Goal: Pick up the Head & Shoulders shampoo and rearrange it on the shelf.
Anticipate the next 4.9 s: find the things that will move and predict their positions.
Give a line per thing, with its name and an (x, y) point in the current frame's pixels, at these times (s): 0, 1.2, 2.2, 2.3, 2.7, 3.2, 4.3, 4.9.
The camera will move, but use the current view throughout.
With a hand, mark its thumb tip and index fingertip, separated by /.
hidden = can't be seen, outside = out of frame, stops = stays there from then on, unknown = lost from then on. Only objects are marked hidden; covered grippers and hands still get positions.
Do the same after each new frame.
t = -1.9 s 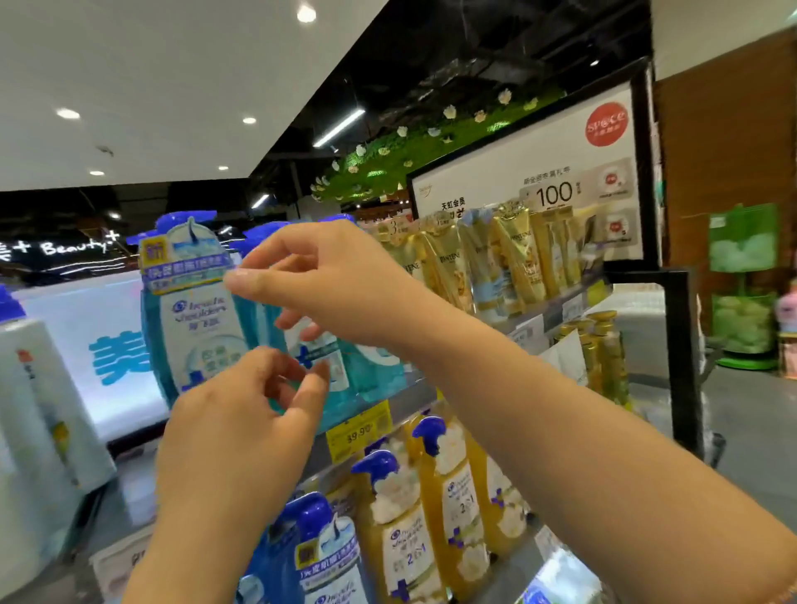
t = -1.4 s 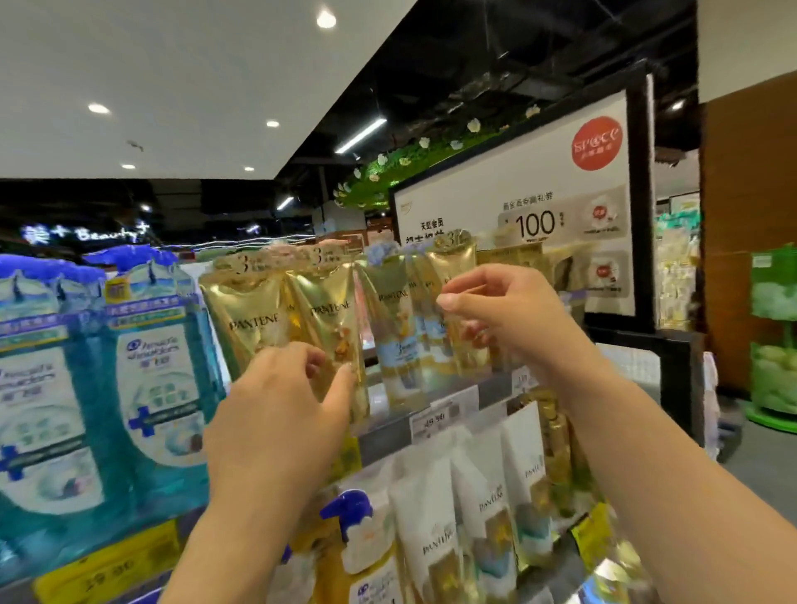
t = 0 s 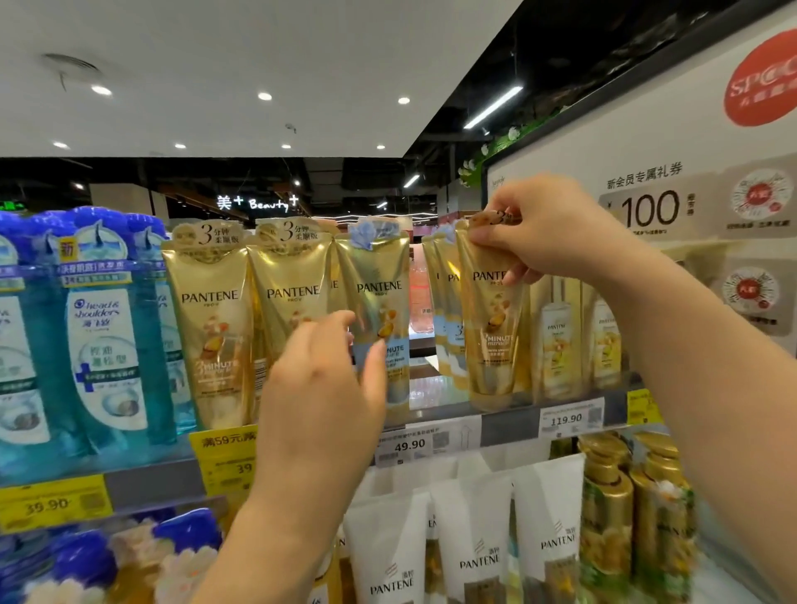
gold Pantene conditioner tube: (492, 314) (531, 293) (550, 299) (541, 290) (443, 284) (381, 314) (368, 320) (371, 318)
gold and light blue Pantene tube: (380, 311) (383, 309) (485, 307) (481, 303) (487, 318) stops
left hand: (381, 347)/(349, 318) (399, 356)/(376, 344) (500, 367)/(480, 370) (503, 368)/(482, 371) (391, 359)/(393, 337) (309, 434)/(311, 426) (249, 518)/(254, 546) outside
right hand: (475, 229)/(487, 233) (520, 187)/(533, 191) (535, 194)/(546, 201) (527, 189)/(536, 194) (421, 184)/(438, 184) (355, 241)/(365, 241) (350, 255)/(366, 240) (112, 587)/(92, 572)

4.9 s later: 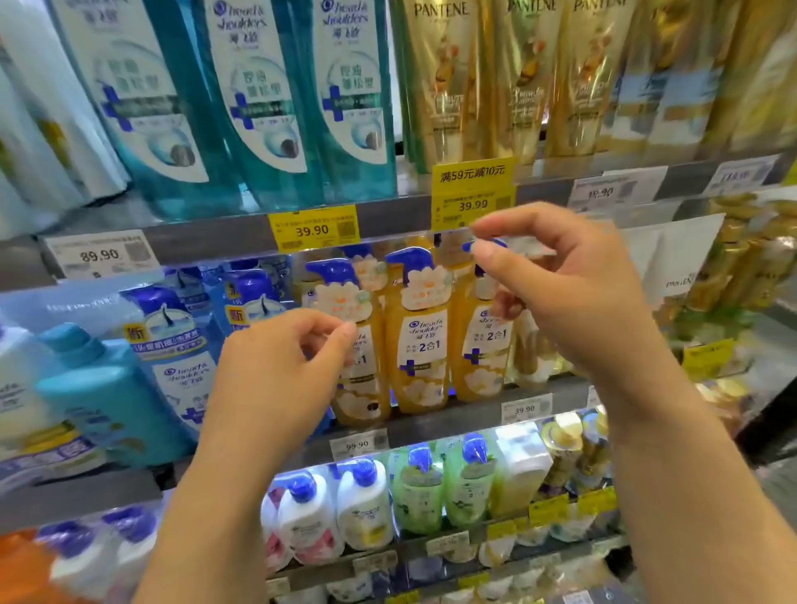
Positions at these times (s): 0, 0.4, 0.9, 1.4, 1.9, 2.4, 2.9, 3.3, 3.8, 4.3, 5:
gold and light blue Pantene tube: (691, 75) (691, 75) (691, 75) (691, 75) (672, 60) (676, 59) (666, 63) (666, 63) (666, 63) hidden hidden
left hand: (351, 315)/(352, 337) (387, 356)/(390, 378) (483, 314)/(485, 323) (758, 76)/(727, 41) (695, 68)/(666, 74) (724, 81)/(681, 61) (619, 207)/(598, 204) (575, 258)/(558, 237) (468, 288)/(460, 275) (263, 350)/(255, 332) (275, 334)/(255, 326)
right hand: (479, 243)/(474, 226) (472, 343)/(467, 328) (552, 301)/(546, 288) (749, 213)/(760, 198) (781, 196)/(788, 187) outside/(796, 156) (699, 221)/(694, 208) (664, 237)/(664, 222) (545, 274)/(532, 264) (339, 337)/(326, 315) (257, 326)/(280, 319)

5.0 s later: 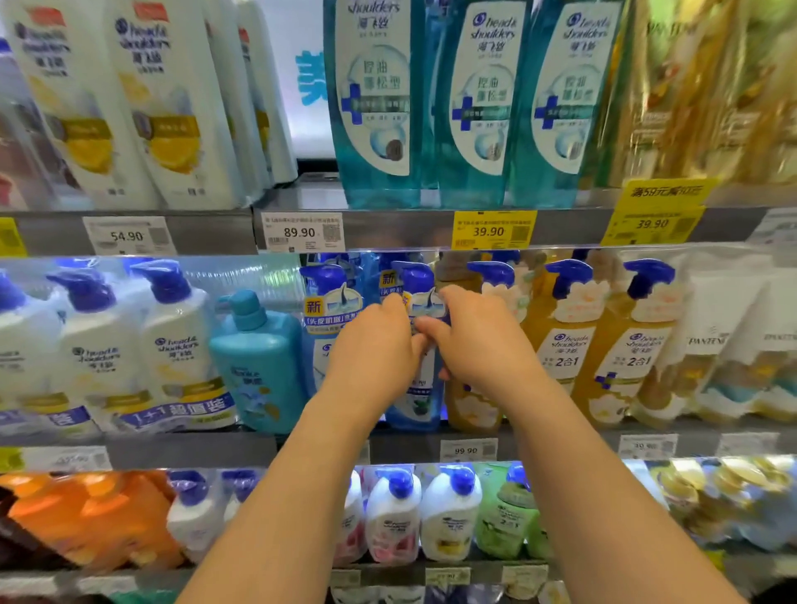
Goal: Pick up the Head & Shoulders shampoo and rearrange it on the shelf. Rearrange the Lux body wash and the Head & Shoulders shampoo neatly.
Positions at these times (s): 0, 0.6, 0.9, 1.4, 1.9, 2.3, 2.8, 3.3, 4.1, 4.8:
left hand: (424, 328)/(403, 317) (427, 310)/(397, 318) (365, 307)/(329, 308) (251, 338)/(221, 311) (77, 331)/(55, 301) (81, 328)/(82, 299) (70, 326)/(81, 311) outside outside outside
right hand: (414, 317)/(431, 314) (413, 299)/(431, 298) (411, 265)/(414, 261) (264, 337)/(266, 321) (142, 304)/(171, 276) (127, 290)/(176, 295) (130, 289)/(184, 285) outside outside outside

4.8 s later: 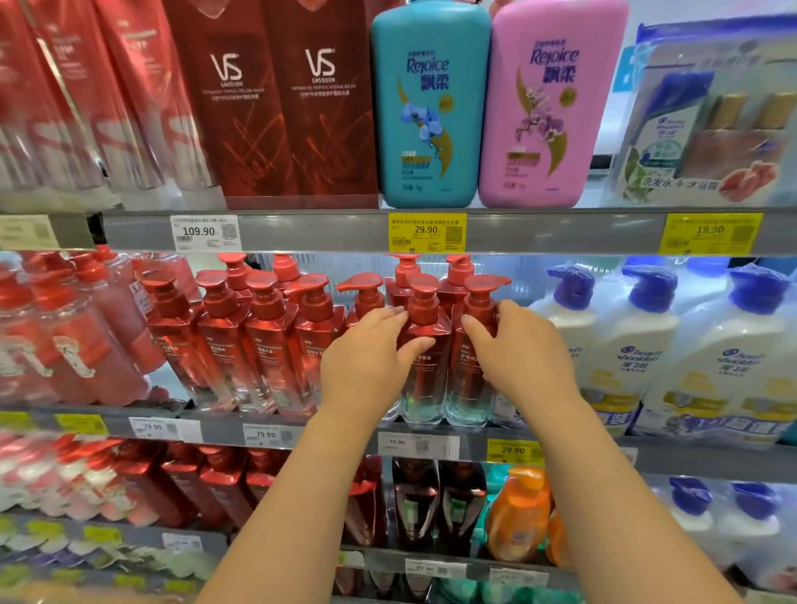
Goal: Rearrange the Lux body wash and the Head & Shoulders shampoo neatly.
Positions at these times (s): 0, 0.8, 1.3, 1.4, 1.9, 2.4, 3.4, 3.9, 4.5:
left hand: (427, 333)/(402, 305) (315, 341)/(310, 325) (316, 333)/(306, 320) (307, 337)/(299, 320) (173, 310)/(137, 292) (178, 325)/(177, 299) outside (1, 302)/(1, 299) outside/(8, 303)
right hand: (466, 313)/(491, 331) (350, 330)/(393, 295) (360, 334)/(389, 291) (356, 326)/(392, 293) (245, 322)/(271, 296) (249, 332)/(291, 302) (45, 332)/(105, 301) (18, 323)/(67, 289) (14, 318)/(81, 294)

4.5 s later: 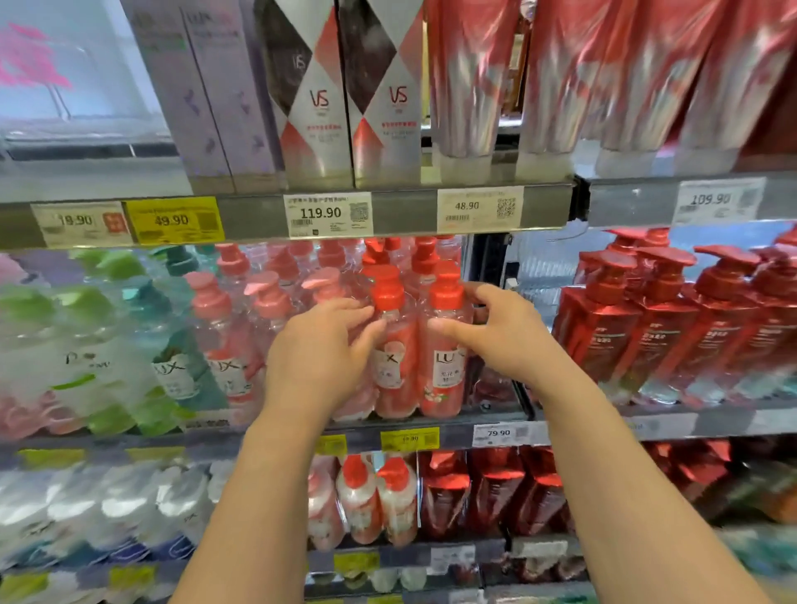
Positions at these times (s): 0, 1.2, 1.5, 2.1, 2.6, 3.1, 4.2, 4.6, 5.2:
left hand: (378, 320)/(368, 305) (309, 323)/(318, 315) (229, 309)/(228, 302) (206, 328)/(207, 315) (241, 322)/(209, 293) (234, 329)/(205, 322) (68, 334)/(54, 317) (25, 327)/(6, 324) (47, 334)/outside
right hand: (426, 322)/(445, 289) (370, 320)/(397, 292) (326, 294)/(353, 279) (293, 315)/(348, 289) (249, 314)/(255, 306) (229, 324)/(239, 320) (112, 322)/(175, 301) (98, 323)/(166, 302) (56, 316)/(71, 310)

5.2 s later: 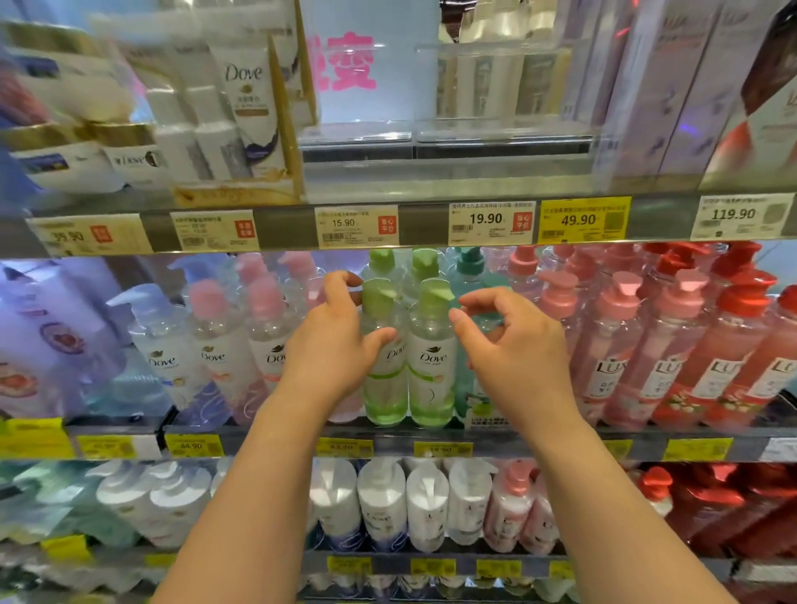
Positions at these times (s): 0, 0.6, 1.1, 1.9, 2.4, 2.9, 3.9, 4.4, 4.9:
left hand: (395, 329)/(356, 282) (392, 336)/(357, 274) (263, 303)/(261, 293) (283, 325)/(263, 278) (277, 327)/(270, 266) (269, 304)/(269, 268) (207, 299)/(213, 264) (112, 312)/(121, 289) (137, 339)/(167, 301)
right hand: (458, 312)/(461, 307) (437, 325)/(439, 320) (365, 335)/(363, 330) (309, 321)/(340, 276) (307, 328)/(316, 268) (318, 316)/(320, 270) (292, 316)/(320, 271) (189, 311)/(211, 276) (182, 306)/(198, 287)

